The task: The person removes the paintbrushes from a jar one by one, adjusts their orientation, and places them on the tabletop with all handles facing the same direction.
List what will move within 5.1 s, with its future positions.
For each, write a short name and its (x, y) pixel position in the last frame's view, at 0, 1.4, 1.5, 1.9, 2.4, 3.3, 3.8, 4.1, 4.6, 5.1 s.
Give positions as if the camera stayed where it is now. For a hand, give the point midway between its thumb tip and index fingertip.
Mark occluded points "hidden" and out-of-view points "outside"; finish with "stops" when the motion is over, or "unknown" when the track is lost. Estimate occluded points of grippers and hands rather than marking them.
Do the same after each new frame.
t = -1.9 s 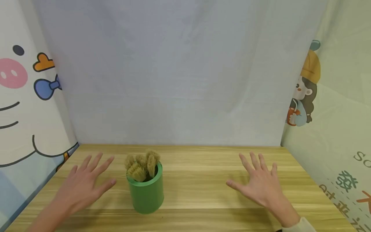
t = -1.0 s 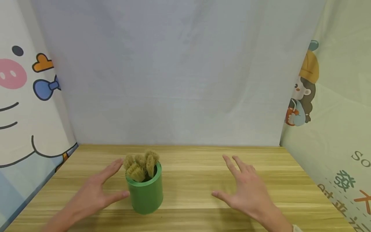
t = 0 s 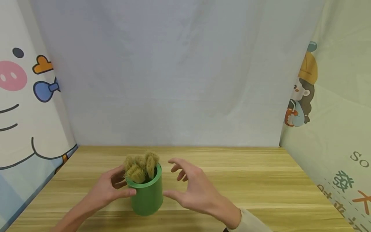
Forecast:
yellow-handled paintbrush: hidden (150, 164) (150, 164) (149, 164) (149, 165) (167, 129) (186, 149) (188, 162) (186, 181) (182, 186)
right hand: (164, 173) (148, 160) (148, 161) (148, 159) (147, 153) (170, 110) (187, 126) (187, 139) (183, 156) (181, 161)

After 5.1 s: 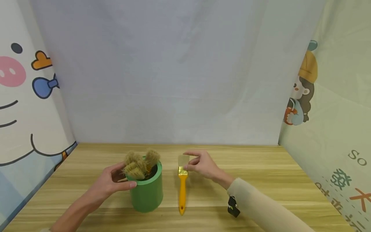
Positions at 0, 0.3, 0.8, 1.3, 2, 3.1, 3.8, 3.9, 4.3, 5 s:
yellow-handled paintbrush: (183, 183) (182, 185) (182, 187) (182, 190) stops
right hand: (181, 158) (180, 161) (180, 165) (180, 167) (182, 167) (181, 166) (162, 156) (158, 155) (152, 155) (148, 149)

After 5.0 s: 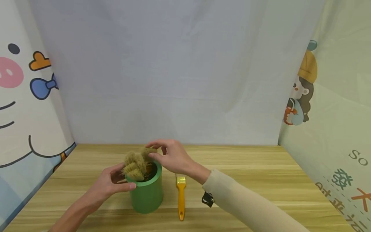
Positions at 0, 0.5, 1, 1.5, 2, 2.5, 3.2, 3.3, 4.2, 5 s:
yellow-handled paintbrush: (149, 159) (146, 157) (147, 157) (147, 157) (147, 159) (147, 155) (151, 143) (152, 141) (176, 139) (195, 172)
right hand: (148, 149) (146, 147) (144, 152) (145, 152) (144, 148) (146, 137) (152, 125) (153, 123) (178, 118) (194, 148)

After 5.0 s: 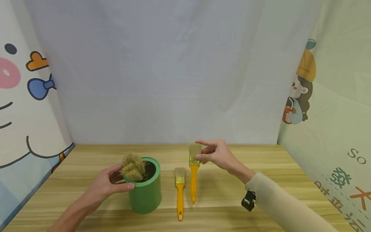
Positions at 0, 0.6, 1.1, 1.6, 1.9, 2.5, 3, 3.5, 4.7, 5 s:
yellow-handled paintbrush: (194, 172) (196, 187) (197, 191) stops
right hand: (193, 147) (195, 161) (195, 166) (194, 168) (194, 168) (194, 168) (194, 169) (194, 169) (189, 157) (172, 158)

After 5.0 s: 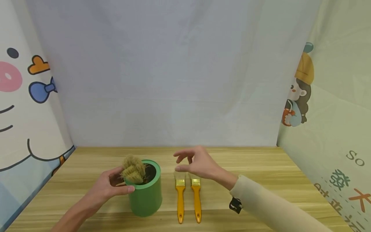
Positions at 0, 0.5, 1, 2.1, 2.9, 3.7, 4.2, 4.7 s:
yellow-handled paintbrush: hidden hidden hidden (146, 159) (145, 159) (147, 161) (150, 155) (153, 146)
right hand: (173, 160) (150, 164) (140, 165) (146, 155) (145, 156) (145, 150) (149, 137) (153, 125)

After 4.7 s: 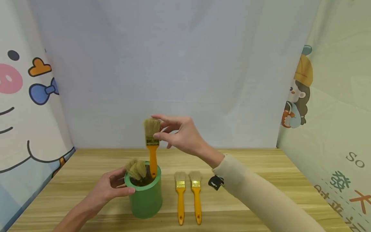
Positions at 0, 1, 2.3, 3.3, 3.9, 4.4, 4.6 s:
yellow-handled paintbrush: (152, 148) (177, 159) (214, 188) (213, 195) stops
right hand: (153, 126) (176, 134) (209, 161) (208, 169) (206, 172) stops

